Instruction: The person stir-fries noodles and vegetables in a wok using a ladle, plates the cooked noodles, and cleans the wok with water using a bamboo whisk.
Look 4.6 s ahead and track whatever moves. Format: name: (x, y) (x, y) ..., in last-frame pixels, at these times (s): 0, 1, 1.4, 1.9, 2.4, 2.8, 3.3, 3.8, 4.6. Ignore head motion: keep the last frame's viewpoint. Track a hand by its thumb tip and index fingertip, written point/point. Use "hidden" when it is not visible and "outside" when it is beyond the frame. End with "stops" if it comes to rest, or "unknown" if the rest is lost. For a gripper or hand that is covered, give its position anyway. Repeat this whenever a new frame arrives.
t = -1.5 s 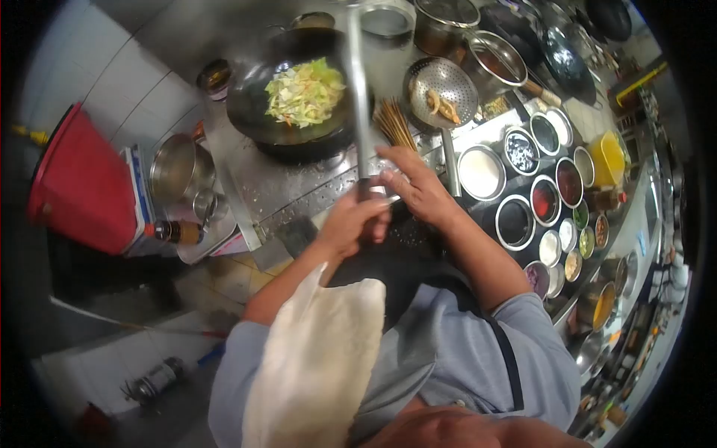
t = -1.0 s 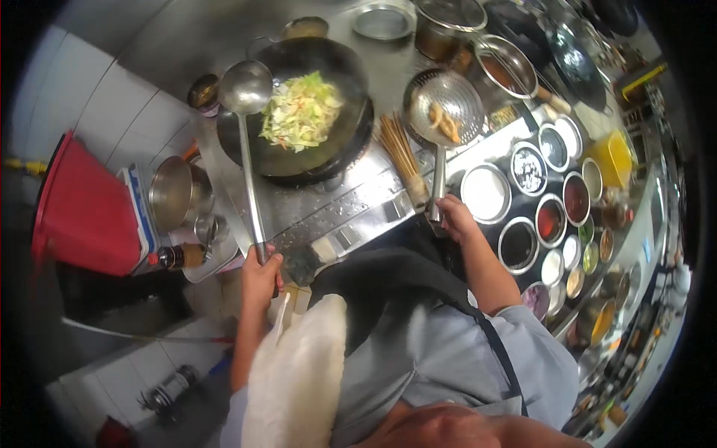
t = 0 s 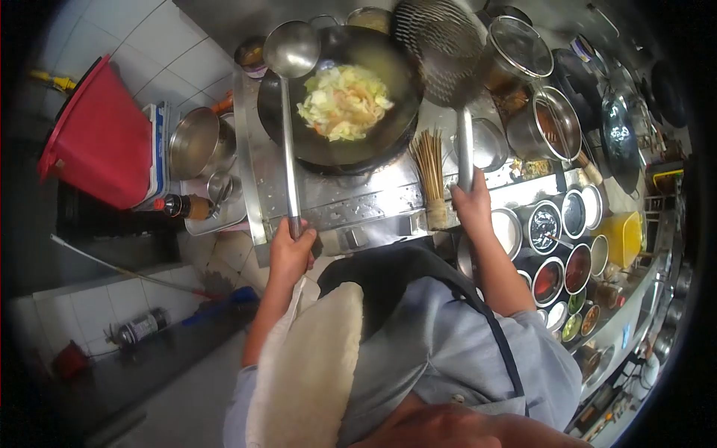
long steel ladle: (288, 129) (387, 97) (397, 136) (378, 106) (404, 151) (388, 132) (409, 111) (360, 104) (386, 140)
perforated steel skimmer: (454, 69) (483, 137) stops
black wok: (341, 97) (341, 97) (341, 97) (341, 97) (340, 93) (338, 113) (340, 99) (339, 93) (339, 132)
dark grey cloth: (313, 243) (313, 243) (303, 245) (335, 211) (367, 168) (356, 209) (357, 174) (349, 169) (358, 235)
noodles with cabbage: (344, 103) (344, 103) (343, 101) (334, 99) (333, 95) (330, 85) (334, 104) (335, 107) (331, 64)
left hand: (312, 229)/(303, 224) (416, 239)/(413, 220) (304, 243)/(293, 239) (323, 205)/(330, 201) (355, 160)/(361, 158) (353, 210)/(354, 201) (350, 166)/(352, 160) (332, 157)/(346, 152) (351, 220)/(357, 214)
right hand: (460, 185)/(472, 164) (394, 179)/(392, 148) (460, 194)/(449, 160) (424, 153)/(413, 120) (485, 209)/(466, 170) (447, 190)/(433, 155) (452, 183)/(451, 145) (415, 138)/(395, 108) (454, 199)/(436, 164)

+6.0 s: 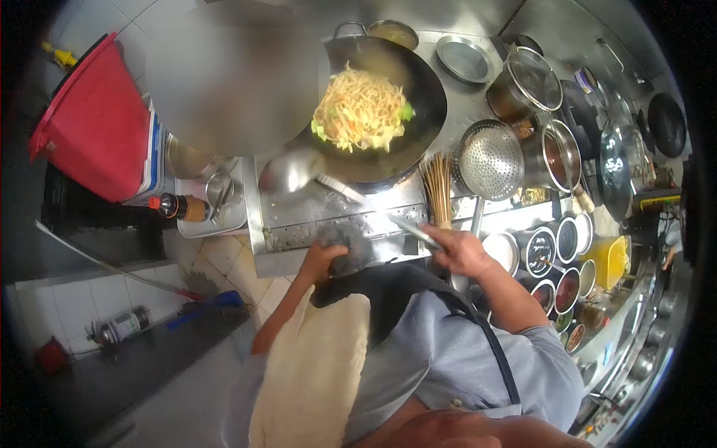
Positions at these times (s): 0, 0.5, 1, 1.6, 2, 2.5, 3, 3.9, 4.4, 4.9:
long steel ladle: (364, 202) (334, 219) stops
dark grey cloth: (345, 246) (312, 269) (355, 251) (336, 275) (352, 282) (352, 276) (383, 297) (284, 292) (279, 284) (280, 273)
bunch of green scallion pieces: hidden hidden (564, 320) (564, 320) (562, 313) (573, 326) (608, 270) (460, 157) (354, 109) (354, 109)
left hand: (341, 247)/(346, 238) (320, 275)/(318, 260) (353, 263)/(345, 240) (328, 283)/(338, 262) (350, 283)/(345, 270) (341, 290)/(350, 264) (379, 311)/(379, 287) (290, 298)/(283, 288) (284, 291)/(277, 280) (289, 278)/(280, 266)
right hand: (436, 251)/(423, 221) (379, 251)/(374, 237) (516, 310)/(519, 301) (564, 316)/(562, 312) (560, 313)/(561, 307) (579, 327)/(577, 325) (616, 277)/(615, 268) (381, 27)/(379, 21) (375, 32)/(381, 28) (437, 171)/(438, 171)

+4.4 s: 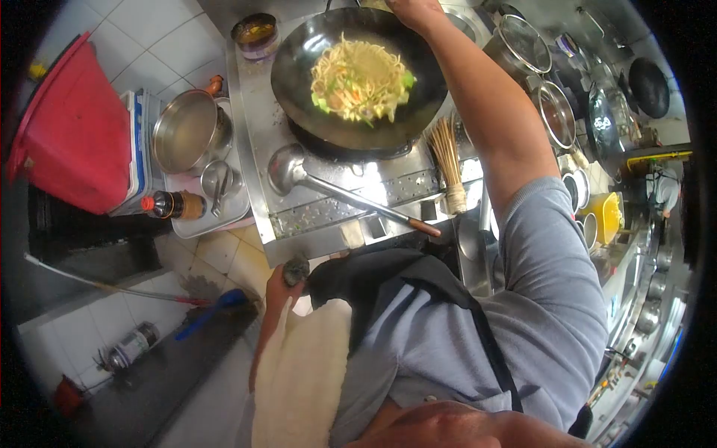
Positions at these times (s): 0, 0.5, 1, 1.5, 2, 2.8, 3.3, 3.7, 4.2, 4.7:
long steel ladle: (346, 196) (346, 196) (339, 193) (433, 109) (461, 162) (456, 140) (453, 95) (405, 93) (450, 150) (451, 143)
black wok: (360, 80) (360, 80) (360, 80) (361, 78) (360, 87) (362, 89) (366, 77) (362, 79) (364, 85) (371, 96)
dark grey cloth: (296, 271) (298, 258) (322, 252) (386, 170) (388, 168) (390, 170) (389, 161) (386, 161) (392, 165) (389, 189)
left hand: (302, 278)/(293, 267) (309, 261)/(296, 250) (321, 251)/(319, 244) (365, 161)/(379, 154) (384, 164)/(388, 161) (381, 157)/(385, 153) (368, 147)/(387, 143) (365, 138)/(377, 137) (383, 152)/(389, 149) (381, 175)/(385, 173)
right hand: outside (454, 131)/(453, 132) (403, 217)/(398, 208) (476, 183)/(471, 153) (530, 221)/(514, 183) (521, 212)/(510, 174) (475, 143)/(474, 115) (462, 145)/(448, 111) (524, 206)/(503, 166) (509, 213)/(500, 175)

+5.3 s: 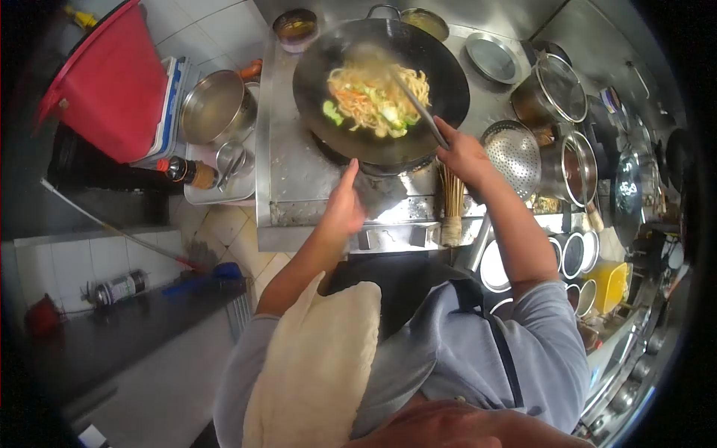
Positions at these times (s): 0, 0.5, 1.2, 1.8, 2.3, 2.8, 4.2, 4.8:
long steel ladle: (419, 108) (462, 134) (433, 159) (459, 167) (447, 132) (450, 135) (438, 185) (449, 205)
black wok: (381, 93) (379, 93) (376, 109) (382, 99) (384, 93) (384, 93) (376, 110) (375, 149)
dark grey cloth: (379, 194) (386, 185) (385, 209) (386, 190) (366, 214) (356, 211) (378, 190) (371, 242)
noodles with cabbage: (376, 100) (385, 105) (383, 91) (378, 98) (386, 89) (384, 92) (377, 105) (389, 90)
left hand: (355, 161)/(374, 165) (366, 162)/(380, 161) (373, 200)/(379, 198) (379, 170)/(385, 171) (365, 198)/(371, 201) (348, 208)/(342, 200) (372, 178)/(376, 177) (363, 229)/(372, 227)
right hand: (442, 148)/(440, 113) (524, 194)/(508, 160) (467, 234)/(466, 200) (488, 263)/(493, 225) (458, 201)/(466, 169) (461, 193)/(469, 163) (476, 275)/(479, 238) (490, 271)/(488, 229)

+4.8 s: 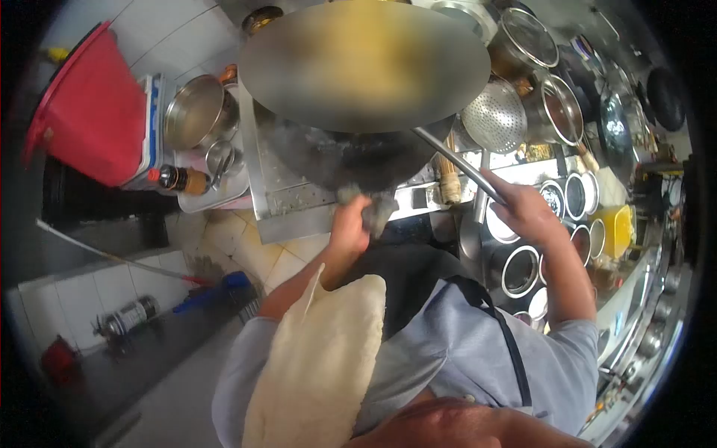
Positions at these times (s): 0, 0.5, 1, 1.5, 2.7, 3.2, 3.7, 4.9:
long steel ladle: (443, 150) (424, 133) (454, 155) (489, 343) (489, 357) (426, 148) (442, 106) (434, 115)
black wok: (361, 112) (360, 100) (363, 77) (372, 72) (368, 71) (357, 70) (363, 60) (350, 71)
dark grey cloth: (373, 208) (380, 204) (367, 141) (360, 134) (359, 134) (368, 147) (367, 141) (369, 154)
noodles with cabbage: (364, 54) (355, 35) (352, 74) (362, 78) (360, 80) (355, 78) (360, 68) (355, 79)
left hand: (362, 196)/(372, 193) (368, 194)/(376, 190) (359, 125)/(368, 124) (360, 117)/(370, 117) (359, 119)/(368, 119) (365, 125)/(368, 124) stops
right hand: (499, 209)/(486, 167) (469, 198)/(468, 172) (453, 215)/(458, 207) (458, 362)/(479, 354) (461, 371)/(472, 360) (427, 168)/(423, 164) (450, 130)/(444, 119) (442, 140)/(431, 123)

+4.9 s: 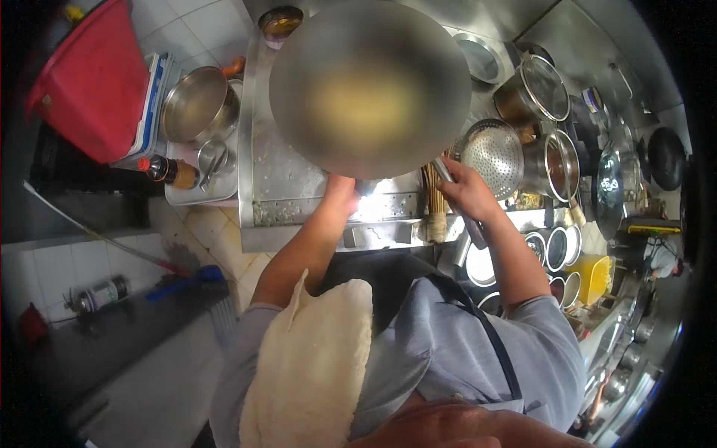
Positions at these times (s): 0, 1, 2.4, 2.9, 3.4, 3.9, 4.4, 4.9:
long steel ladle: (436, 161) (438, 188) hidden (444, 149) (401, 136) (424, 169) (412, 152) (446, 146)
black wok: (361, 99) (369, 101) (369, 92) (363, 91) (367, 88) (366, 94) (362, 120) (368, 94)
dark grey cloth: (363, 186) hidden hidden hidden (373, 175) (373, 178) (363, 230) (376, 177)
noodles with cabbage: (364, 108) (365, 121) (366, 90) (357, 107) (360, 106) (369, 107) (371, 71) (366, 101)
left hand: (361, 158)/(365, 159) (361, 161)/(366, 163) (362, 160)/(369, 163) (361, 160)/(370, 162) (365, 151)/(372, 153) (364, 164)/(370, 166) (354, 218)/(367, 217) (366, 161)/(374, 163)
right hand: (439, 189)/(431, 168) (452, 231)/(452, 194) (439, 160)/(447, 136) (469, 202)/(464, 168) (420, 178)/(415, 175) (476, 248)/(470, 204) (447, 219)/(445, 184) (463, 223)/(470, 189)

